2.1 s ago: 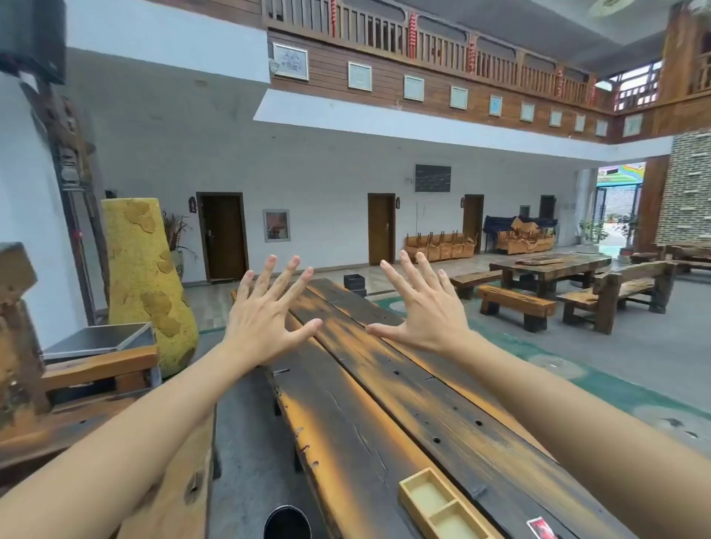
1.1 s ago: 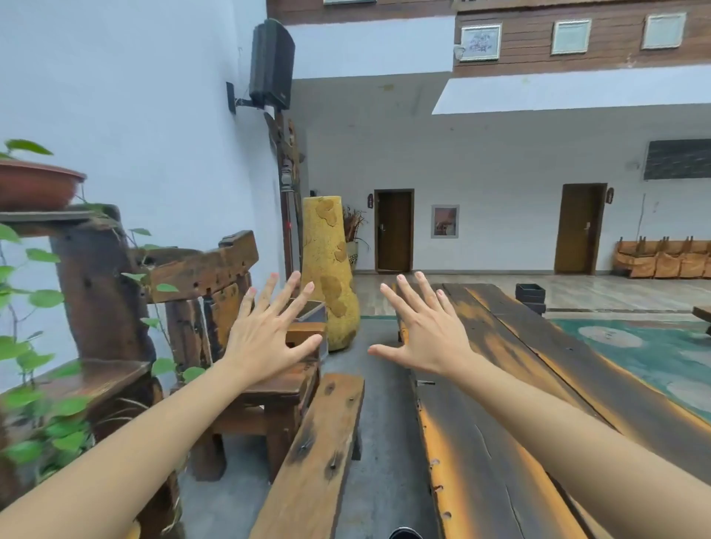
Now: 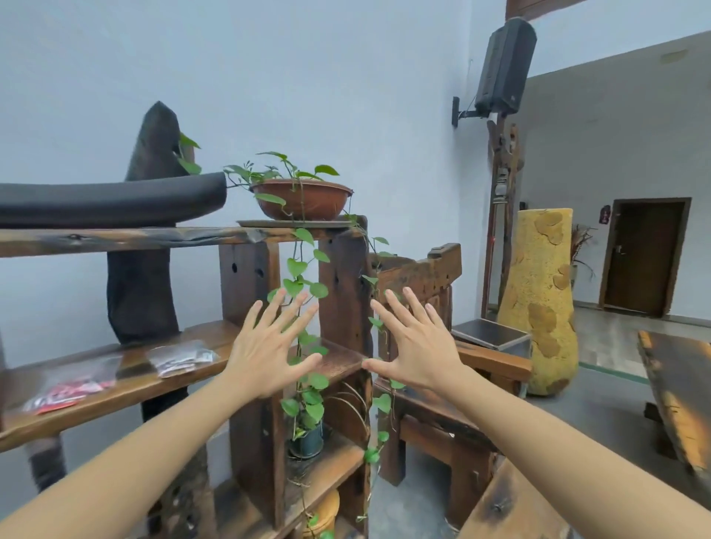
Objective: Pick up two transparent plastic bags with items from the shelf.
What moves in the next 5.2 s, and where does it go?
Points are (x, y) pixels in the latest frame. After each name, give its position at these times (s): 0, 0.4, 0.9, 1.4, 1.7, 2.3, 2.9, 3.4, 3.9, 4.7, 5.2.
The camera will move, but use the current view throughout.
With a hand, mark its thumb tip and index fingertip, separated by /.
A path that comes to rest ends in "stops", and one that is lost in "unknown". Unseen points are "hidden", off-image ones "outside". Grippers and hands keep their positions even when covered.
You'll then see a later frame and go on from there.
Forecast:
clear zip bag for red packets: (72, 385) (72, 385) (72, 385) (72, 385) (72, 385) (72, 385) (76, 386) (77, 372) (97, 350) (142, 326) (198, 375)
clear zip bag for brown packets: (181, 357) (181, 357) (181, 357) (181, 357) (181, 357) (181, 357) (182, 353) (178, 344) (184, 332) (223, 315) (262, 367)
bunch of red packets: (67, 393) (67, 393) (67, 393) (67, 393) (67, 393) (67, 393) (72, 392) (75, 381) (95, 366) (154, 347) (207, 392)
bunch of brown and white packets: (183, 360) (183, 360) (183, 360) (183, 360) (183, 360) (183, 360) (182, 363) (179, 354) (182, 348) (220, 340) (259, 395)
left hand: (320, 352)/(315, 302) (232, 346)/(226, 299) (156, 342)/(143, 302) (133, 337)/(128, 303) (114, 334)/(117, 306) (99, 344)/(106, 345) (98, 365)/(101, 364) (94, 345)/(94, 346) (101, 315)/(106, 322) (139, 295)/(144, 303) (204, 346)/(212, 354)
right hand: (361, 356)/(373, 296) (278, 350)/(286, 294) (216, 343)/(218, 297) (206, 325)/(196, 296) (203, 332)/(183, 311) (177, 340)/(167, 339) (163, 351)/(163, 350) (163, 331)/(167, 331) (175, 314)/(176, 322) (215, 297)/(213, 310) (262, 343)/(258, 358)

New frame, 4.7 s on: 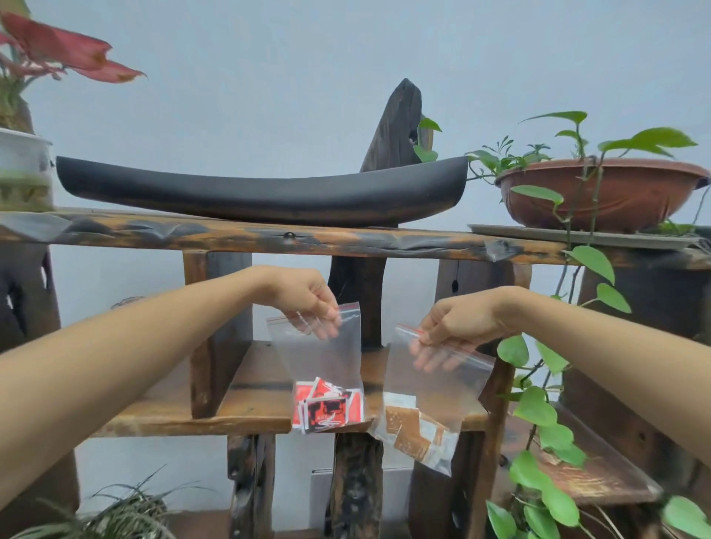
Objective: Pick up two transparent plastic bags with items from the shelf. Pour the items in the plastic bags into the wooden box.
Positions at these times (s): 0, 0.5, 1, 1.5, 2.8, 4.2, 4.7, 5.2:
clear zip bag for red packets: (322, 369) (375, 482) outside outside hidden hidden hidden hidden
clear zip bag for brown packets: (428, 398) outside outside hidden hidden hidden hidden hidden
bunch of red packets: (328, 406) (382, 525) outside outside hidden hidden hidden hidden
bunch of brown and white packets: (416, 431) outside outside hidden hidden hidden hidden hidden
left hand: (336, 315)/(339, 326) (395, 416)/(403, 431) outside outside unknown
right hand: (423, 339)/(417, 357) (484, 453)/(473, 476) outside unknown

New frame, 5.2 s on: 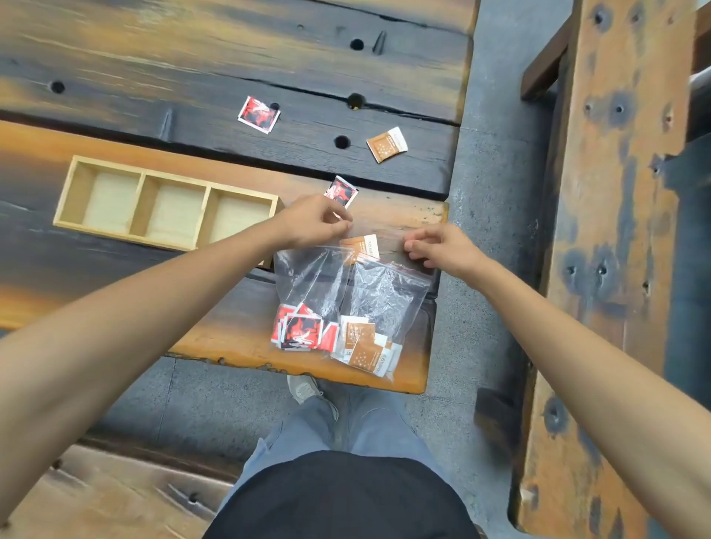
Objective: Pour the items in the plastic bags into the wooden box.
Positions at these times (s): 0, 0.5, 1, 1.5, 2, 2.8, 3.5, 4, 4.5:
clear zip bag for brown packets: (380, 317) (380, 319) (382, 325) (381, 338) (326, 330) (274, 363) (246, 343) (238, 346) (160, 352)
bunch of brown and white packets: (368, 347) (368, 347) (370, 347) (378, 353) hidden hidden (256, 327) (245, 326) (199, 324)
left hand: (348, 225)/(348, 227) (395, 273)/(410, 266) (394, 276)/(399, 274) (374, 322)/(369, 333) (325, 313)/(329, 314) (270, 351)/(273, 350) (199, 342)/(198, 339) (175, 342)/(183, 343) (47, 336)/(51, 334)
right hand: (408, 246)/(405, 244) (428, 281)/(430, 267) (425, 291)/(426, 279) (406, 311)/(404, 295) (352, 311)/(353, 307) (279, 333)/(278, 344) (303, 327)/(302, 331) (310, 325)/(298, 322) (217, 340)/(194, 305)

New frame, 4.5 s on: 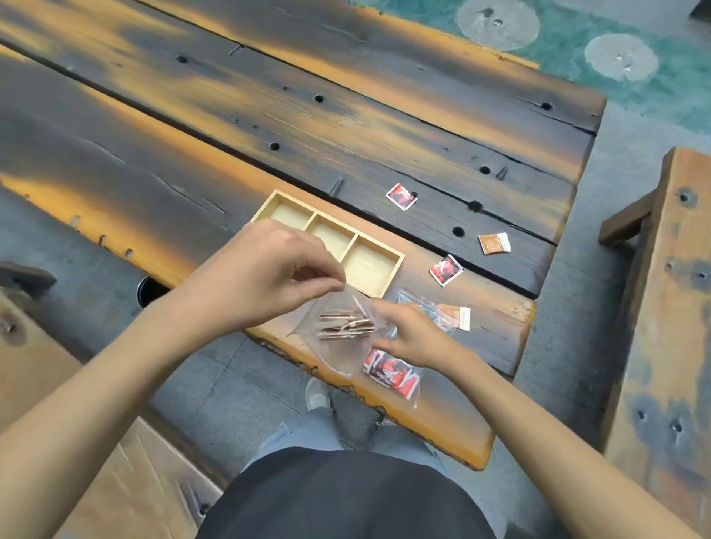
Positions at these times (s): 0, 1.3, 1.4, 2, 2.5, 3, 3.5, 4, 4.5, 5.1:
clear zip bag for brown packets: (342, 328) (363, 286) (364, 285) (370, 257) (370, 240) (371, 239) (323, 254) (221, 216) (193, 230) (193, 230)
bunch of brown and white packets: (344, 325) (365, 282) (366, 267) stops
left hand: (343, 284)/(341, 283) (341, 302)/(343, 299) (340, 294)/(341, 289) (331, 248)/(343, 235) (327, 228)/(342, 227) (329, 219)/(341, 229) (291, 267)/(287, 253) (181, 233)/(173, 205) (176, 247)/(168, 227) (196, 261)/(181, 230)
right hand: (360, 339)/(350, 309) (378, 296)/(366, 299) (381, 295)/(371, 296) (404, 249)/(399, 242) (414, 230)/(406, 230) (439, 232)/(414, 231) (356, 253)/(353, 234) (251, 222)/(233, 183) (220, 230)/(217, 212) (231, 244)/(225, 216)

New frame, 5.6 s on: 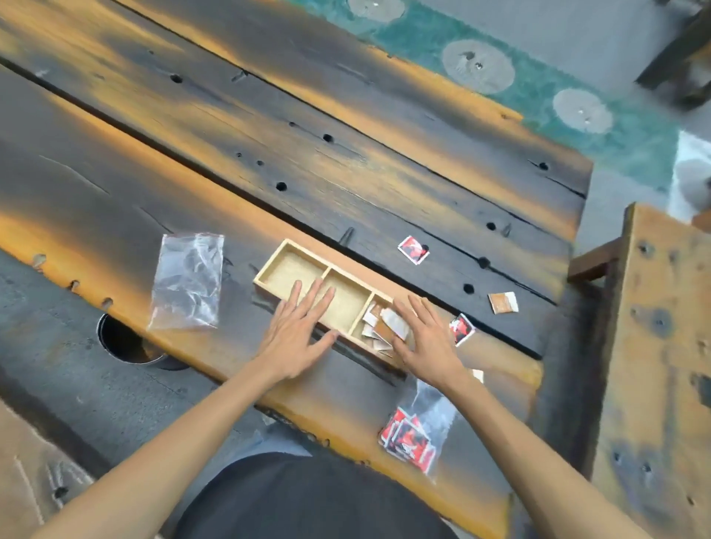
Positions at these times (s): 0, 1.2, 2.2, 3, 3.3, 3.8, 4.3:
clear zip bag for red packets: (422, 422) (434, 420) (448, 419) (454, 421) (454, 421) (455, 409) (472, 418)
bunch of red packets: (408, 439) (426, 438) hidden (442, 384) (442, 384) (448, 405) (450, 415)
left hand: (337, 329)/(332, 286) (468, 392)/(462, 391) (479, 417)/(473, 410) (478, 419)/(477, 418) (473, 422)/(473, 422) (449, 403)/(451, 407) (466, 411)/(470, 417)
right hand: (392, 336)/(397, 301) (476, 399)/(468, 400) (467, 427)/(468, 418) (478, 416)/(474, 420) (480, 417)/(478, 423) (514, 415)/(510, 417) (529, 423)/(530, 435)

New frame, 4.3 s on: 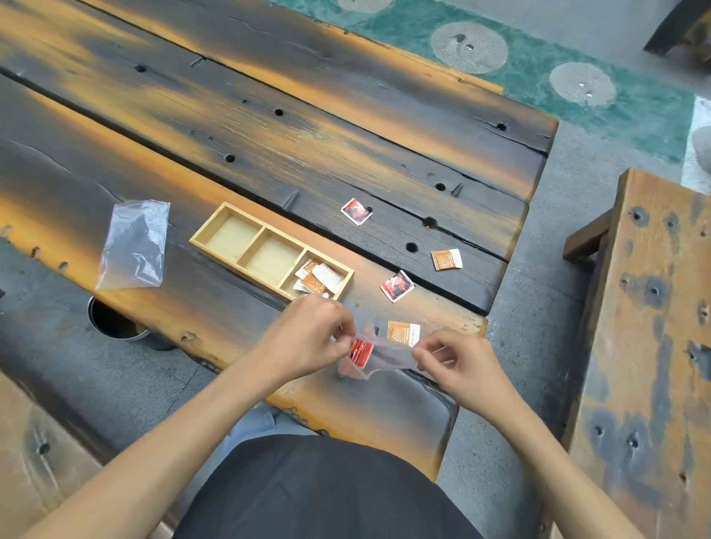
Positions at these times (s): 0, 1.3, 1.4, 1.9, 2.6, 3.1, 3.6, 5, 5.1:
clear zip bag for red packets: (375, 353) (339, 286) (319, 281) (276, 276) (269, 259) (266, 253) (255, 235) (134, 187) (146, 206)
bunch of red packets: (358, 353) (331, 328) (320, 324) (295, 309) (285, 273) (274, 263) (269, 248) (262, 255) (262, 255)
left hand: (342, 333)/(349, 340) (301, 328)/(303, 315) (288, 328)/(288, 316) (259, 303)/(260, 309) (247, 284)/(252, 288) (236, 266)/(238, 262) (202, 212)/(209, 208) (74, 185)/(87, 184) (90, 214)/(102, 212)
right hand: (419, 351)/(416, 361) (313, 343)/(308, 328) (306, 334)/(301, 315) (287, 293)/(283, 301) (297, 283)/(290, 281) (287, 257)/(292, 244) (272, 205)/(267, 202) (150, 179)/(148, 169) (160, 207)/(159, 198)

